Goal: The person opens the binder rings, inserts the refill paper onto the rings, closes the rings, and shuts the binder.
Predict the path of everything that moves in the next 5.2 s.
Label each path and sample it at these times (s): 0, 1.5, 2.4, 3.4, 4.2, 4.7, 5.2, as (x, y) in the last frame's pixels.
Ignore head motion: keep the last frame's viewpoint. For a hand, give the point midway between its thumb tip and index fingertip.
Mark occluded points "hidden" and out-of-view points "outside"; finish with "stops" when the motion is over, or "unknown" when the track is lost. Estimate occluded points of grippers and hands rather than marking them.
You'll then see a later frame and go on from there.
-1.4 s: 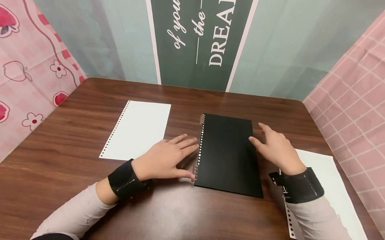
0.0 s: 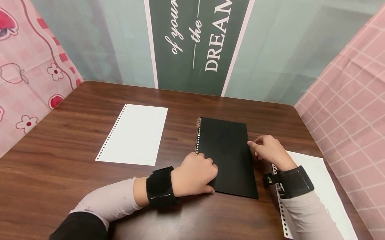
black ring binder notebook: (224, 156) (226, 154) (227, 151) (224, 150) (223, 154) (218, 155) (211, 151)
left hand: (213, 186) (219, 184) (226, 182) (233, 169) (217, 158) (204, 157) (193, 154)
right hand: (255, 145) (256, 148) (262, 140) (254, 127) (231, 138) (228, 140) (228, 155)

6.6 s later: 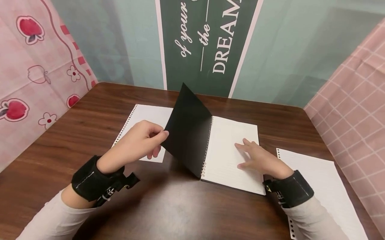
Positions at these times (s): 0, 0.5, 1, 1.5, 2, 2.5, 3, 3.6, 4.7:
black ring binder notebook: (210, 146) (213, 149) (215, 151) (219, 153) (223, 156) (225, 157) stops
left hand: (164, 143) (157, 152) (155, 160) (158, 171) (162, 177) (162, 182) (169, 161) (214, 119) (229, 121)
right hand: (242, 157) (247, 159) (252, 161) (257, 163) (261, 165) (263, 166) (266, 155) (256, 126) (236, 127)

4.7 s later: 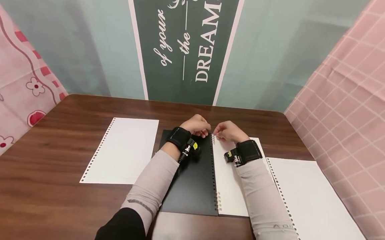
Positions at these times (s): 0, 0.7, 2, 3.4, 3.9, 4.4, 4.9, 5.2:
left hand: (214, 130) (213, 134) (213, 139) (213, 144) (213, 142) stops
right hand: (222, 136) (219, 135) (224, 140) (220, 144) (220, 138) stops

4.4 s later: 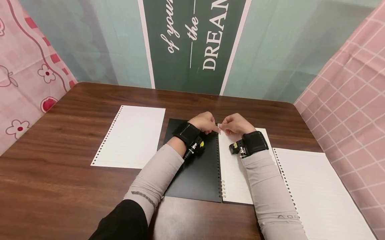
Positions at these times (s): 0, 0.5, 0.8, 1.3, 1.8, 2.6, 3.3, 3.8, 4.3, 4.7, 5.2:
left hand: (220, 132) (219, 131) (218, 130) (217, 130) (217, 130) (218, 128) (213, 130) (210, 140) (216, 164) (220, 175) (221, 180)
right hand: (226, 129) (227, 128) (227, 128) (228, 128) (229, 128) (228, 128) (232, 133) (234, 146) (239, 163) (236, 178) (233, 181)

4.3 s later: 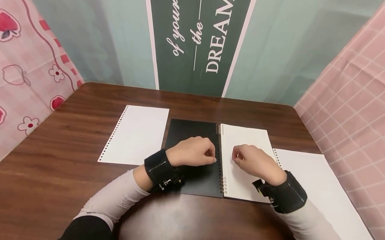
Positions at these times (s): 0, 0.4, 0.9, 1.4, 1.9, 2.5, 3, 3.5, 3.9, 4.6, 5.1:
left hand: (218, 163) (221, 173) (222, 177) (222, 177) (219, 183) (222, 192) (221, 192) (223, 189) (222, 188) stops
right hand: (239, 162) (237, 176) (233, 179) (233, 179) (238, 185) (235, 195) (235, 195) (233, 184) stops

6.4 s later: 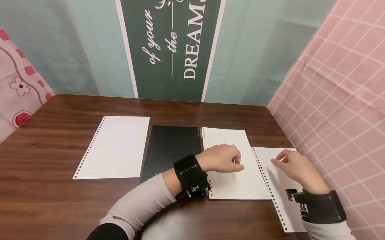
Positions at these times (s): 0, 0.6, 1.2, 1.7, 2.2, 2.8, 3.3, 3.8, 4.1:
white hole-punched refill sheet: (290, 185) (290, 185) (290, 185) (289, 184) (289, 184) (287, 183) (288, 184) (292, 183) (298, 182)
left hand: (243, 172) (247, 171) (246, 172) (238, 176) (236, 177) (241, 166) (245, 160) (249, 159) (254, 162)
right hand: (281, 161) (283, 153) (286, 155) (289, 154) (289, 154) (289, 157) (291, 156) (297, 155) (303, 153)

